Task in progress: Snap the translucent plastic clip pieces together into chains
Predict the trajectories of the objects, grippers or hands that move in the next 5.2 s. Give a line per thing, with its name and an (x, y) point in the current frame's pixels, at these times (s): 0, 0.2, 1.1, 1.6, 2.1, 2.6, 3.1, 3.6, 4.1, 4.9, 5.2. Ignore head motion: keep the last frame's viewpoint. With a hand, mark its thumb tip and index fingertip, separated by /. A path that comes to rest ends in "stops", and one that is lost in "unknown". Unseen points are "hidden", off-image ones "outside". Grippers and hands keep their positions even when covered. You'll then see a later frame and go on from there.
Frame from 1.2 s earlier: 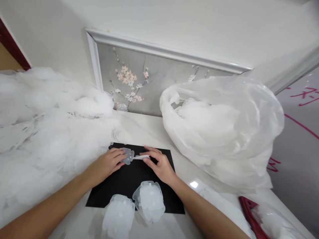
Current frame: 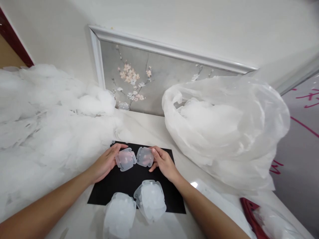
translucent plastic clip piece: (145, 157) (145, 156) (145, 158) (144, 157) (152, 157) hidden hidden hidden hidden hidden hidden
translucent plastic clip piece: hidden hidden hidden hidden hidden hidden hidden hidden hidden (124, 155) (117, 159)
translucent plastic clip piece: hidden hidden hidden hidden hidden hidden hidden (123, 135) (138, 159) stops
left hand: (120, 143)/(128, 148) (121, 143)/(129, 150) (125, 146)/(131, 148) (122, 145)/(130, 148) (121, 143)/(130, 147) (127, 151)/(131, 146) outside/(134, 235) (117, 130)/(124, 127) (120, 139)/(125, 141) (124, 163)/(125, 163) (118, 146)/(117, 153)
right hand: (151, 148)/(145, 151) (153, 147)/(146, 152) (152, 148)/(147, 151) (150, 158)/(146, 148) (157, 156)/(152, 152) (214, 212)/(202, 197) (142, 226)/(142, 201) (122, 139)/(123, 134) (148, 168)/(143, 166) (141, 164)/(140, 153) (139, 166)/(140, 156)

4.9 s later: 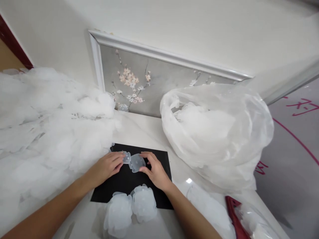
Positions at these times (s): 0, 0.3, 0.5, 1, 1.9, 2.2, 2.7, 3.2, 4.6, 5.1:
stack of translucent clip pieces: (119, 213) (119, 213) (119, 213) (119, 213) (119, 213) (119, 213) (119, 213) (119, 213) (123, 200) hidden
stack of translucent clip pieces: (144, 203) (144, 203) (144, 203) (144, 203) (144, 203) (144, 203) (144, 203) (144, 203) (136, 224) (194, 114)
translucent plastic clip piece: (124, 158) (118, 163) (120, 162) (121, 162) (122, 165) (122, 165) (125, 165) (123, 162) hidden hidden
left hand: (124, 166)/(125, 165) (119, 151)/(117, 157) (119, 150)/(124, 152) (117, 152)/(123, 148) (117, 172)/(125, 150) (116, 175)/(126, 151) (121, 174)/(128, 165) (121, 151)/(125, 152) (126, 216)/(126, 196) (111, 154)/(119, 140)
right hand: (139, 166)/(139, 156) (138, 167)/(139, 158) (145, 160)/(145, 160) (152, 158)/(149, 152) (151, 171)/(141, 159) (150, 172)/(140, 160) (144, 171)/(141, 168) (149, 161)/(147, 158) outside/(129, 204) (189, 121)/(198, 103)

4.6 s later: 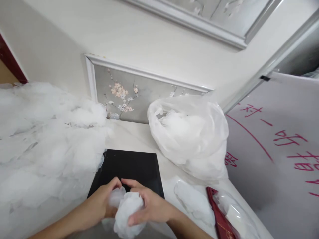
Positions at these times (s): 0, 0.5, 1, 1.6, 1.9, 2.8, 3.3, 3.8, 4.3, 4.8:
stack of translucent clip pieces: (130, 214) (172, 119) hidden hidden hidden hidden hidden hidden hidden hidden
translucent plastic clip piece: hidden hidden hidden (151, 142) (132, 166) hidden hidden hidden hidden hidden
translucent plastic clip piece: hidden hidden hidden hidden hidden hidden hidden (124, 147) (141, 158) (144, 154)
left hand: (120, 212)/(120, 195) (106, 154)/(113, 144) (106, 161)/(113, 158) (118, 161)/(121, 147) (131, 169)/(128, 159) (108, 153)/(113, 153) (106, 140)/(103, 131) (117, 149)/(121, 140) (127, 154)/(131, 150) (128, 154)/(128, 148)
right hand: (129, 229)/(123, 198) (168, 124)/(174, 110) (167, 118)/(167, 116) (155, 135)/(162, 136) (136, 157)/(143, 160) (178, 120)/(181, 116) (107, 141)/(106, 130) (129, 148)/(126, 143) (138, 165)/(142, 152) (146, 156)/(144, 155)

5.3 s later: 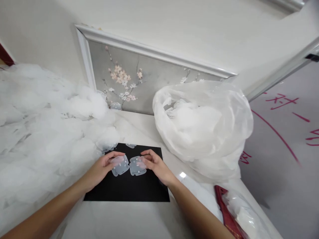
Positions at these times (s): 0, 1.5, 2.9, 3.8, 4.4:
translucent plastic clip piece: (120, 165) (123, 164) (122, 176) (118, 205) (118, 205)
translucent plastic clip piece: (138, 166) (140, 163) (141, 171) (140, 201) (140, 201)
translucent plastic clip piece: (131, 143) (131, 143) (131, 143) (132, 142) (144, 163)
left hand: (122, 161)/(125, 155) (120, 157)/(124, 155) (117, 155)/(120, 172) (103, 148)/(105, 152) (120, 162)/(125, 157)
right hand: (142, 158)/(142, 156) (147, 157)/(144, 159) (153, 156)/(142, 166) (133, 144)/(133, 145) (150, 150)/(145, 154)

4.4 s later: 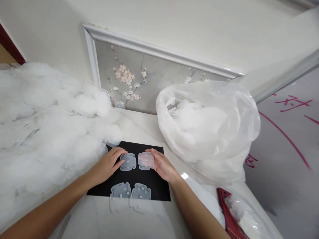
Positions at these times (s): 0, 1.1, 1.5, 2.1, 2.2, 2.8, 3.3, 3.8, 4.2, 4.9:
translucent plastic clip piece: (128, 162) (121, 168) (120, 168) (120, 174) (123, 186) (120, 196) stops
translucent plastic clip piece: (146, 161) (141, 164) (141, 164) (144, 173) (142, 186) (138, 206) stops
translucent plastic clip piece: hidden hidden hidden hidden hidden hidden (114, 141) (117, 140) (118, 153) (119, 152)
translucent plastic clip piece: hidden hidden hidden hidden hidden hidden (138, 136) (142, 156) (140, 156) (139, 158)
left hand: (123, 159)/(127, 154) (109, 166)/(125, 155) (119, 157)/(122, 160) (122, 171)/(118, 176) (120, 184)/(118, 189) (117, 144)/(118, 141) (114, 141)/(115, 143) (116, 139)/(117, 139) (115, 148)/(123, 147) (109, 140)/(125, 145)
right hand: (152, 148)/(147, 152) (152, 159)/(148, 155) (146, 159)/(144, 161) (144, 171)/(145, 173) (143, 186)/(145, 187) (132, 139)/(133, 135) (136, 135)/(135, 137) (143, 159)/(138, 155) (147, 166)/(139, 151) (145, 160)/(138, 152)

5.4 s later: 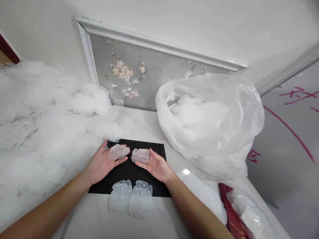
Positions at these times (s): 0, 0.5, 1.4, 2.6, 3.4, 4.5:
translucent plastic clip piece: (119, 152) (121, 164) (121, 196) stops
translucent plastic clip piece: (141, 155) (139, 167) (143, 195) stops
translucent plastic clip piece: hidden hidden hidden (138, 160) (143, 158) (146, 155)
left hand: (111, 140)/(123, 146) (118, 147)/(126, 144) (115, 151)/(122, 148) (123, 159)/(124, 148) (120, 158)/(123, 144) (120, 160)/(129, 149)
right hand: (149, 148)/(141, 152) (146, 153)/(140, 153) (140, 155)/(136, 154) (148, 160)/(144, 155) (148, 156)/(147, 152) (147, 156)/(144, 156)

